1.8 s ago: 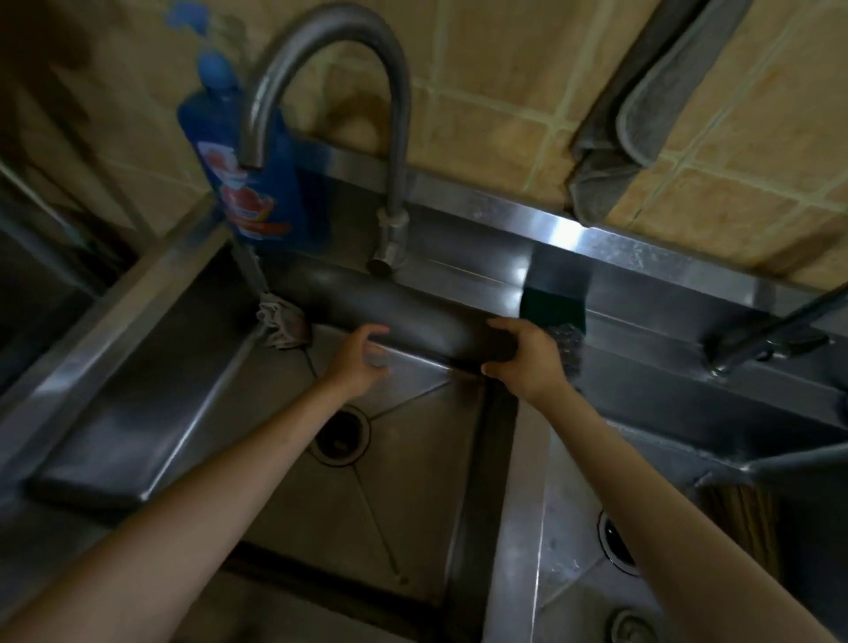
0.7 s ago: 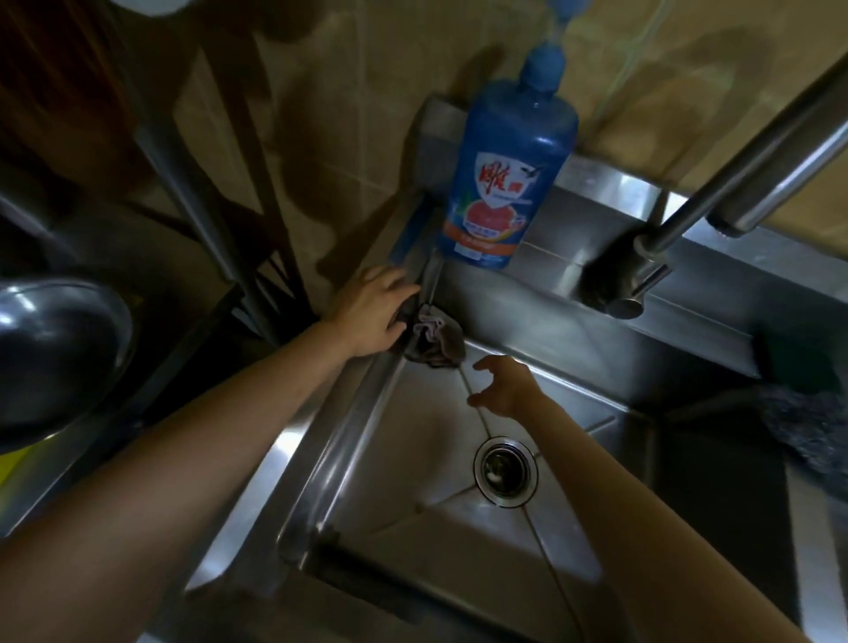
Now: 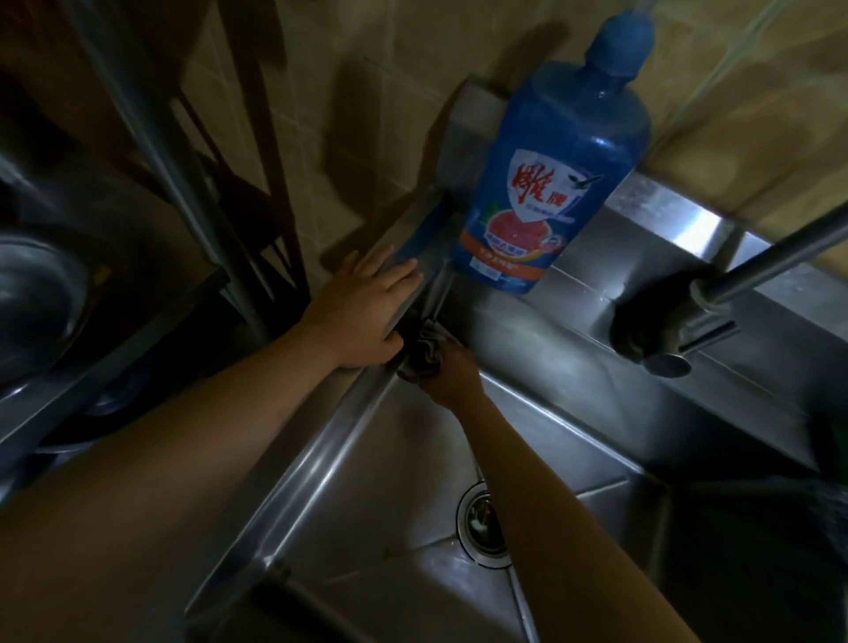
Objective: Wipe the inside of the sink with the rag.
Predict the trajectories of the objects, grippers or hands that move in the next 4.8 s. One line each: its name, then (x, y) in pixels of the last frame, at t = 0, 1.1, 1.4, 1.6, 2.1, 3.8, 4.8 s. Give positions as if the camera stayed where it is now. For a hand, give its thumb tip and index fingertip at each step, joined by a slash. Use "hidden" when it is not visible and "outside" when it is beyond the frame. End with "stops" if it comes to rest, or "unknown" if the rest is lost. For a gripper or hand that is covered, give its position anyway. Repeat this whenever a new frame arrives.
brown rag: (424, 354) (424, 388) (423, 395) (440, 387) (439, 414) (472, 410) (379, 463)
right hand: (405, 371)/(422, 340) (437, 389)/(437, 373) (426, 414)/(428, 385) (447, 404)/(450, 375) (451, 426)/(451, 402) (475, 427)/(477, 402) (394, 490)/(386, 445)

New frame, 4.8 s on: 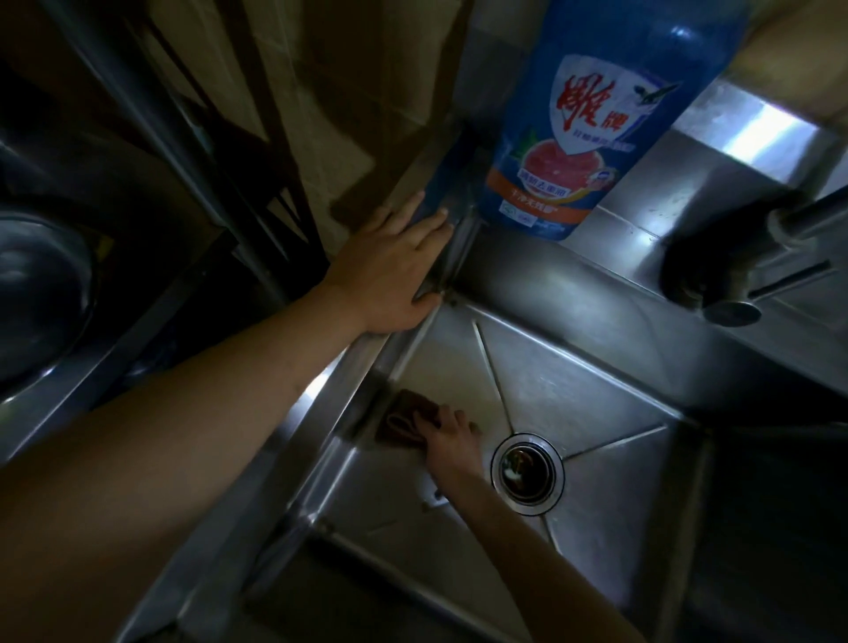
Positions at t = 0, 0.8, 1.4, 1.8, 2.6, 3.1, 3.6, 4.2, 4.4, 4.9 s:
brown rag: (411, 420) (416, 393) (388, 426) (402, 468) (356, 536) (367, 555) (386, 546) (415, 516) (438, 461) (425, 445)
left hand: (442, 289)/(451, 212) (364, 396)/(378, 312) (372, 393)/(386, 308) stops
right hand: (429, 447)/(417, 404) (439, 406)/(428, 383) (413, 436)/(399, 415) (416, 471)/(399, 455) (363, 536)/(364, 521) (353, 540)/(356, 540) (389, 540)/(393, 528) (420, 526)/(441, 527) (464, 473)/(444, 451) (452, 462)/(433, 437)

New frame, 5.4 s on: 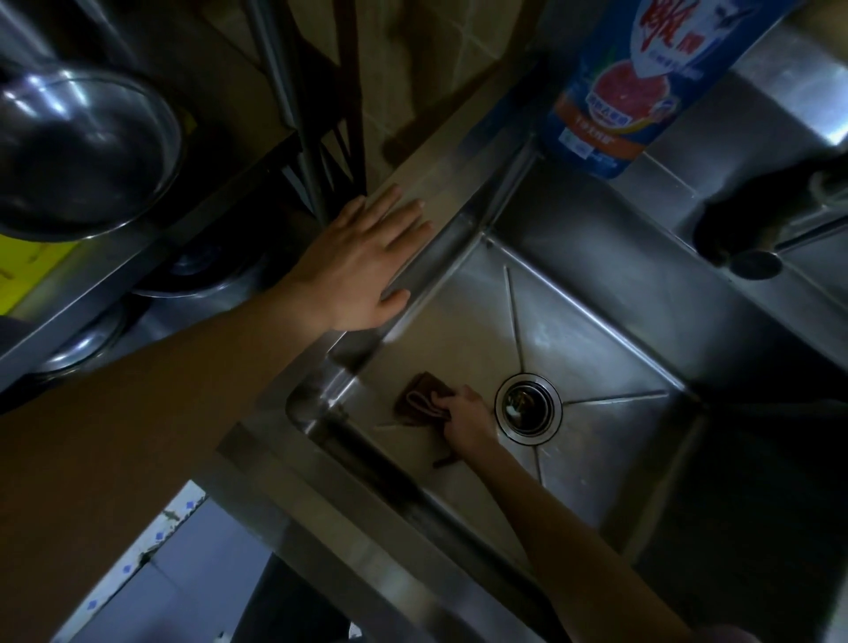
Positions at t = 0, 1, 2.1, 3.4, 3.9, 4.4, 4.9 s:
brown rag: (424, 400) (436, 450) (421, 451) (463, 475) (476, 483) (523, 490) (561, 494)
left hand: (406, 291)/(425, 217) (389, 399)/(384, 324) (394, 497)/(371, 437) (391, 495)/(367, 446) (392, 490)/(369, 447) (409, 483)/(401, 446) (506, 459)/(514, 429)
right hand: (440, 414)/(430, 397) (466, 456)/(447, 445) (438, 446)/(436, 441) (469, 475)/(470, 476) (496, 492)/(479, 476) (546, 490)/(523, 479) (571, 496)/(564, 487)

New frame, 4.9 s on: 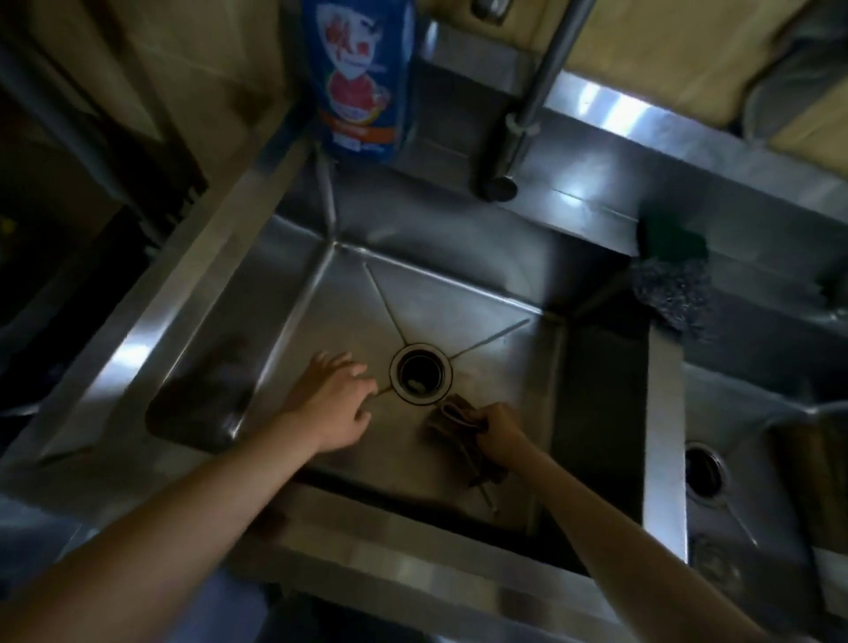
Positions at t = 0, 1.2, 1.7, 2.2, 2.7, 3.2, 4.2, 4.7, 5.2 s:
brown rag: (465, 430) (459, 447) (478, 483) (482, 482) (484, 473) (486, 471) (513, 474) (512, 425) (518, 418)
left hand: (378, 403)/(384, 380) (449, 440)/(463, 419) (479, 509)/(496, 487) (490, 512)/(507, 465) (483, 502)/(512, 469) (486, 503)/(516, 463) (514, 500)/(538, 466) (515, 445)/(537, 406) (519, 437)/(542, 399)
right hand: (472, 426)/(467, 423) (582, 458)/(641, 412) (582, 485)/(623, 435) (612, 435)/(654, 388) (611, 435)/(653, 386) (617, 400)/(642, 351) (619, 388)/(647, 336) (609, 352)/(635, 302) (604, 354)/(632, 302)

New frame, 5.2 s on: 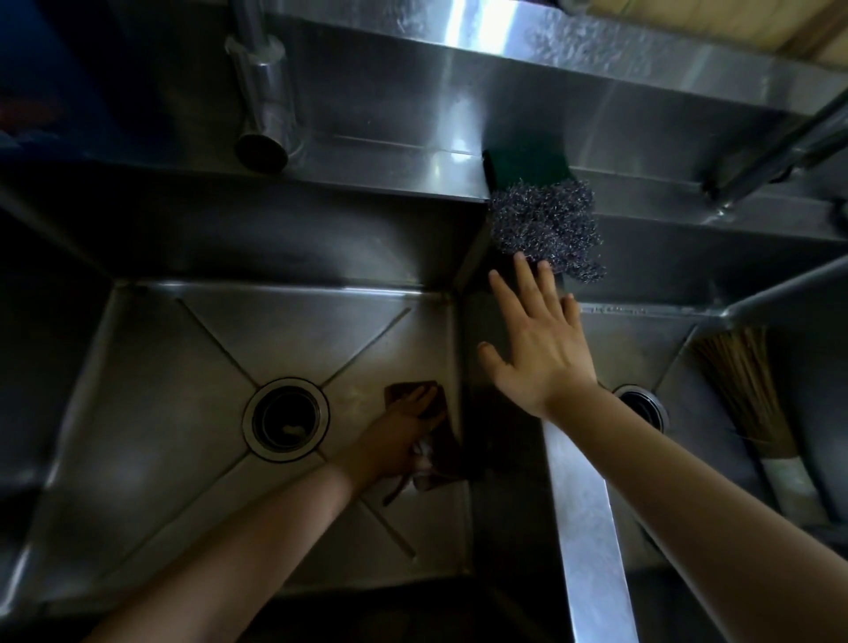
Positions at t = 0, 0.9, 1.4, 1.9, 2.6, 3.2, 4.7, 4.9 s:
brown rag: (424, 432) (406, 410) (423, 410) (424, 404) (390, 397) (381, 395) (382, 371) (386, 373)
left hand: (430, 455)/(447, 399) (415, 433)/(424, 378) (435, 432)/(447, 385) (441, 434)/(442, 364) (399, 426)/(404, 366) (382, 426)/(397, 366) (336, 409)/(324, 336) (333, 405)/(324, 335)
right hand: (478, 342)/(494, 264) (482, 346)/(494, 268) (482, 348)/(493, 271) (483, 346)/(492, 272) (482, 347)/(492, 273) (476, 346)/(492, 272) (375, 413)/(372, 346) (382, 412)/(374, 358)

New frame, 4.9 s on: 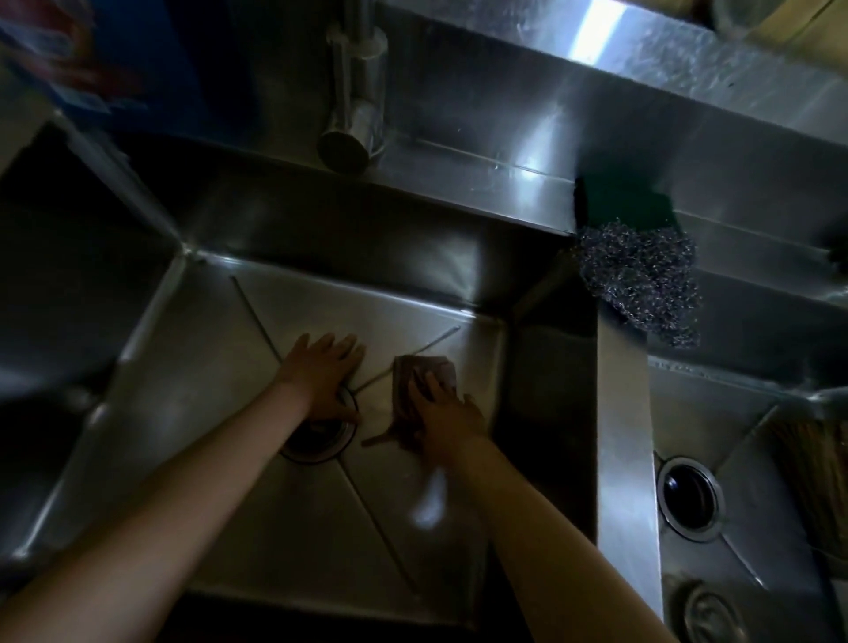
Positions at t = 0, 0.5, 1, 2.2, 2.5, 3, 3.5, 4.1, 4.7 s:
brown rag: (421, 392) (460, 363) (453, 362) (402, 335) (394, 328) (360, 350) (318, 333) (298, 327) (292, 353)
left hand: (361, 414)/(366, 339) (344, 401)/(349, 336) (302, 385)/(308, 335) (255, 385)/(262, 332) (224, 399)/(217, 334) (218, 416)/(213, 340) (207, 422)/(210, 340) (207, 422)/(204, 343) (182, 440)/(191, 364)
right hand: (410, 433)/(412, 373) (461, 380)/(471, 332) (442, 405)/(459, 341) (415, 365)/(401, 309) (391, 352)/(389, 306) (371, 374)/(354, 330) (331, 356)/(309, 313) (307, 344)/(281, 303) (309, 379)/(269, 341)

